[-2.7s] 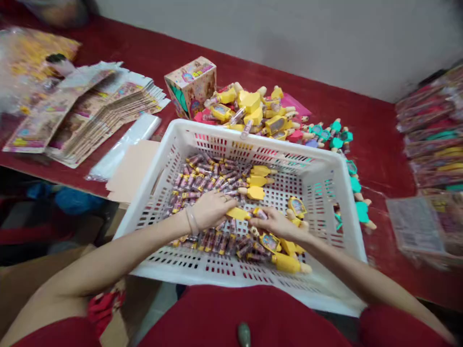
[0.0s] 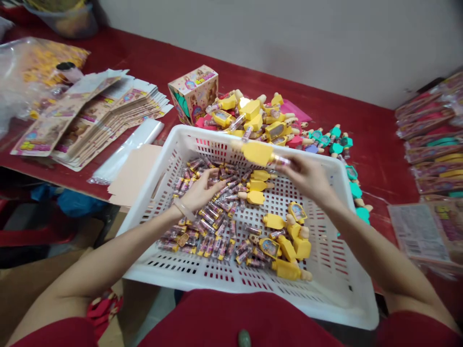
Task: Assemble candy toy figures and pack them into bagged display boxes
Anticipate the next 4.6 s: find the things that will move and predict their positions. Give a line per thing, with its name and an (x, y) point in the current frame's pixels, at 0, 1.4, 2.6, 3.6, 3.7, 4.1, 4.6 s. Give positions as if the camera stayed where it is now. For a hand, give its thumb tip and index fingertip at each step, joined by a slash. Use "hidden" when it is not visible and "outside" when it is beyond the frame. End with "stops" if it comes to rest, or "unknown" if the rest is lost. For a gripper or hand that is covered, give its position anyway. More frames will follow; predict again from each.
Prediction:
yellow mirror-shaped toy figure: (258, 153) (268, 133) (268, 133) (268, 133) hidden hidden hidden
yellow mirror-shaped toy figure: (255, 198) (246, 211) (251, 236) (227, 103) (223, 103) (221, 110) (221, 110)
yellow mirror-shaped toy figure: (260, 175) (260, 175) (260, 175) (260, 175) (260, 175) (260, 175) (255, 165)
yellow mirror-shaped toy figure: (257, 186) (257, 186) (257, 186) (257, 186) (257, 186) (257, 186) (257, 196)
candy tube with yellow cap: hidden (266, 213) (267, 242) (209, 102) hidden hidden hidden
left hand: (226, 182)/(219, 171) (253, 218)/(245, 214) (253, 243)/(250, 230) (247, 120)/(242, 111) (235, 117)/(227, 108) (262, 164)/(263, 154) (262, 204)/(267, 185)
right hand: (275, 166)/(275, 160) (264, 215)/(266, 215) (262, 243)/(264, 243) (285, 193)/(284, 180) (284, 194)/(283, 181) (284, 192)/(284, 183) (285, 190)/(285, 182)

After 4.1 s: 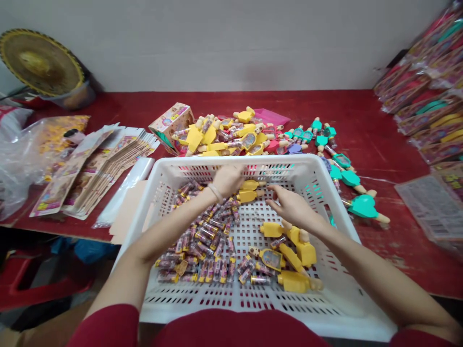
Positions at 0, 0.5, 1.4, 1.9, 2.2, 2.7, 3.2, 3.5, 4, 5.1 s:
yellow mirror-shaped toy figure: (249, 185) (237, 179) (202, 160) (214, 170) (214, 172) (210, 172) (213, 170) (216, 170) (220, 170) (208, 166)
yellow mirror-shaped toy figure: (247, 196) (250, 207) (191, 175) (200, 189) (200, 192) (196, 192) (202, 188) (205, 188) (210, 191) (198, 186)
candy tube with yellow cap: hidden hidden (231, 178) (235, 191) (236, 194) (233, 195) (234, 190) (236, 188) (243, 188) (231, 182)
left hand: (242, 176)/(242, 167) (257, 214)/(259, 194) (192, 146)/(195, 143) (203, 154)/(209, 154) (204, 157)/(207, 155) (202, 159)/(209, 157) (203, 156)/(205, 155) (208, 156)/(209, 157) (209, 156)/(213, 158) (199, 155)/(202, 154)
right hand: (268, 200)/(268, 190) (271, 196)/(270, 188) (225, 182)/(229, 175) (228, 190)/(230, 185) (228, 192)/(229, 186) (228, 178)/(224, 189) (226, 189)/(226, 182) (228, 187)/(231, 176) (233, 188)/(232, 177) (223, 186)/(226, 179)

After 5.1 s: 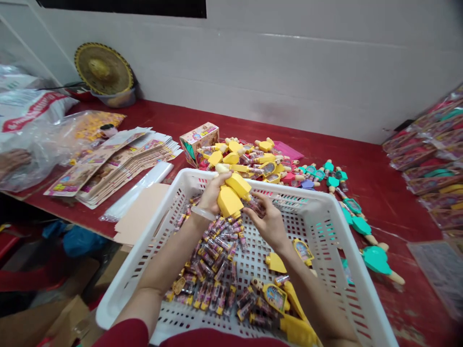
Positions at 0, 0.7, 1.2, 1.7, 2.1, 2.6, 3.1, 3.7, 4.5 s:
yellow mirror-shaped toy figure: (239, 185) (240, 190) (233, 204) (224, 204) (227, 205) (224, 202) (224, 193) (232, 196) (249, 217)
candy tube with yellow cap: (255, 204) (261, 204) (248, 228) (240, 229) (246, 227) (242, 224) (238, 217) (247, 226) (259, 238)
left hand: (233, 173)/(233, 172) (229, 194)/(230, 185) (228, 179)/(230, 186) (216, 175)/(220, 183) (216, 177)/(221, 185) (209, 172)/(214, 182) (213, 169)/(217, 180) (223, 174)/(228, 184) (246, 192)/(242, 197)
right hand: (249, 206)/(249, 200) (255, 205)/(255, 196) (244, 210)/(236, 226) (238, 214)/(227, 231) (242, 214)/(232, 231) (240, 209)/(231, 228) (238, 209)/(231, 220) (238, 216)/(239, 218) (257, 226)/(245, 247)

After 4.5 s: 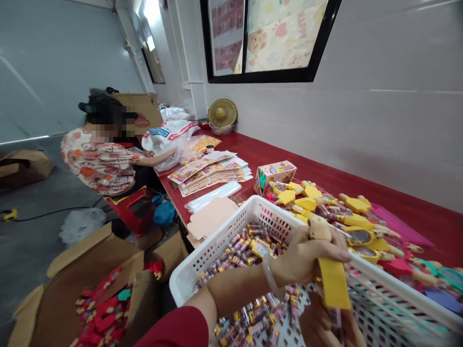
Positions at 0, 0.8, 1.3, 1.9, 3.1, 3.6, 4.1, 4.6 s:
yellow mirror-shaped toy figure: (333, 281) (316, 254) (317, 255) (312, 254) hidden hidden hidden hidden
yellow mirror-shaped toy figure: hidden hidden hidden hidden (280, 249) (280, 249) (275, 250) (290, 249)
left hand: (349, 251)/(335, 253) (337, 225)/(325, 234) (337, 233)/(324, 239) (325, 219)/(314, 231) (293, 188)/(282, 178) (310, 226)/(309, 223) (275, 261)/(273, 251) (295, 231)/(288, 247)
right hand: (337, 300)/(309, 316) (300, 271)/(306, 276) (300, 271)/(307, 277) (297, 269)/(299, 273) unknown

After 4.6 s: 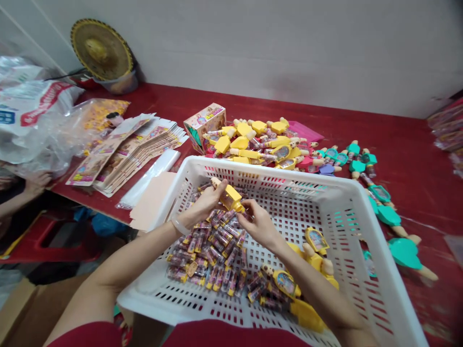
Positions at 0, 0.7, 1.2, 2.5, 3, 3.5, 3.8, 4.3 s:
yellow mirror-shaped toy figure: (230, 198) (229, 198) (230, 198) (256, 228) (259, 250) (263, 199) (267, 146) (267, 146)
candy tube with yellow cap: (247, 215) (244, 218) (242, 217) (278, 231) (282, 217) (285, 206) (265, 160) (265, 160)
left hand: (229, 179)/(232, 194) (227, 180)/(227, 189) (229, 179)/(227, 193) (242, 241)/(249, 233) (244, 242)/(257, 241) (246, 221)/(243, 194) (242, 236)/(243, 231) (255, 247)/(254, 226)
right hand: (240, 215)/(240, 208) (236, 215)/(240, 204) (237, 213)/(242, 204) (279, 225)/(276, 227) (267, 268)/(275, 268) (280, 205)/(282, 205) (282, 203)/(283, 192) (279, 240)/(276, 236)

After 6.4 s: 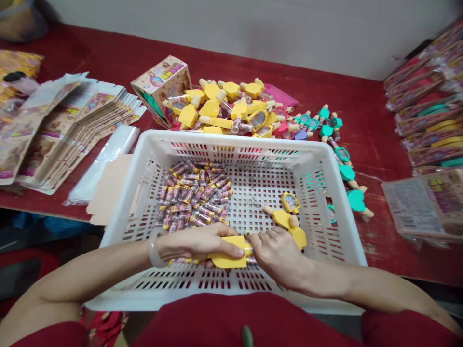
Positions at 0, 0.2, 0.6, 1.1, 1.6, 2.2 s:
yellow mirror-shaped toy figure: (230, 252) (231, 252) (235, 239) (235, 234) (231, 238) (230, 233)
candy tube with yellow cap: (252, 253) (253, 252) (252, 240) (250, 237) (248, 241) (249, 235)
left hand: (248, 257)/(235, 257) (246, 257)/(233, 257) (239, 248)/(232, 237) (227, 230)/(238, 228) (227, 244)/(233, 236) (224, 229)/(229, 226)
right hand: (260, 243)/(256, 247) (257, 245)/(254, 247) (247, 246)/(252, 244) (240, 251)/(252, 251) (244, 254)/(251, 251) (241, 232)/(251, 242)

